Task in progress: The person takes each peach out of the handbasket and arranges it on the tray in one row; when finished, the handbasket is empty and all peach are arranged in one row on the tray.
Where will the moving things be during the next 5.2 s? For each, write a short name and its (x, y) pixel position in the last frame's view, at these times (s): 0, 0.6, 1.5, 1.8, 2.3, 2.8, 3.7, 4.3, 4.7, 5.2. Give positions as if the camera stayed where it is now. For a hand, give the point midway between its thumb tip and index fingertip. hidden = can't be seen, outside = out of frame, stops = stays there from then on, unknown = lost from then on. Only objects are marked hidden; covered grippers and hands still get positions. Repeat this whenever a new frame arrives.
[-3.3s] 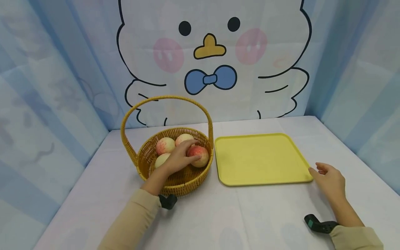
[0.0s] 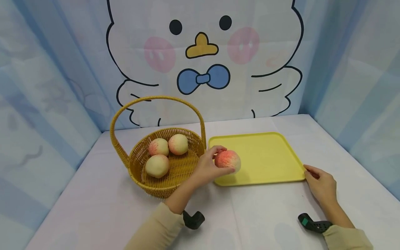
red and cream peach: (228, 162) (230, 162) (234, 161) (233, 161) (237, 158) (246, 154) (262, 152) (274, 150) (276, 150) (281, 149)
left hand: (231, 160) (234, 158) (235, 155) (232, 156) (236, 155) (245, 151) (261, 149) (271, 148) (272, 147) (277, 147)

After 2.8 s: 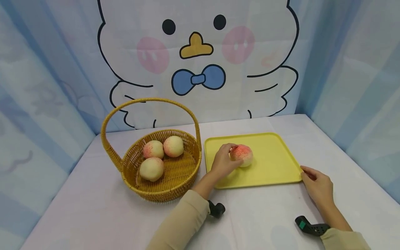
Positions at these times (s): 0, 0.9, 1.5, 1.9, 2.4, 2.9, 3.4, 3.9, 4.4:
red and cream peach: (242, 156) (258, 153) (270, 151) (272, 151) (277, 150) (279, 149) (283, 150) stops
left hand: (241, 152) (258, 150) (267, 149) (269, 148) (273, 148) (273, 148) (277, 149) (272, 149) (252, 157)

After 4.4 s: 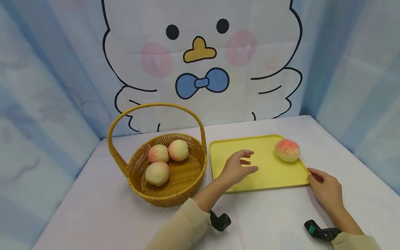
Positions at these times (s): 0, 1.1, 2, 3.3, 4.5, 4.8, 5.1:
red and cream peach: (157, 174) (157, 174) (157, 174) (158, 173) (160, 171) (166, 162) (175, 156)
left hand: (257, 160) (201, 158) (175, 154) (164, 165) (166, 164) (171, 158) (178, 153)

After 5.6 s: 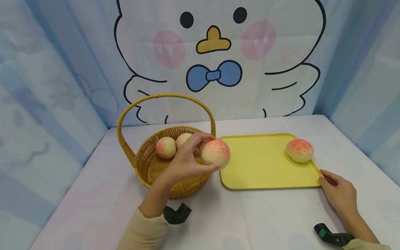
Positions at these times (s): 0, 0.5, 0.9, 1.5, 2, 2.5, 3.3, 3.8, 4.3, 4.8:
red and cream peach: (215, 154) (234, 160) (239, 168) (239, 172) (238, 171) (238, 170) (251, 165) (260, 161) (270, 156) (275, 154)
left hand: (218, 152) (239, 159) (244, 166) (243, 170) (241, 170) (240, 168) (252, 162) (261, 158) (270, 154) (276, 152)

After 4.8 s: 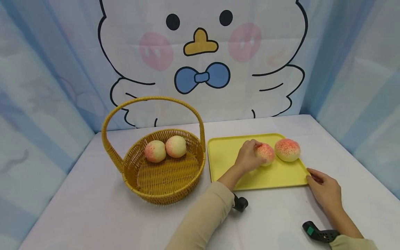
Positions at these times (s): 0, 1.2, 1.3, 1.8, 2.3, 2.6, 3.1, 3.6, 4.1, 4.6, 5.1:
left hand: (264, 152) (267, 144) (263, 142) (234, 134) (211, 138) (195, 132) (187, 133) (184, 136) (183, 139) (182, 143) (182, 145)

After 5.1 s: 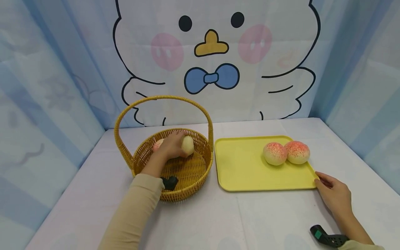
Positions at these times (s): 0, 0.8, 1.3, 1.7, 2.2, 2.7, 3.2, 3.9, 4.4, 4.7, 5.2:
red and cream peach: (185, 146) (186, 146) (184, 137) (181, 134) (189, 141) (210, 144) (232, 150) (238, 161) (237, 170) (235, 173) (239, 171)
left hand: (190, 144) (192, 144) (188, 136) (187, 133) (194, 139) (214, 144) (235, 149) (241, 161) (240, 167) (241, 170) (244, 168)

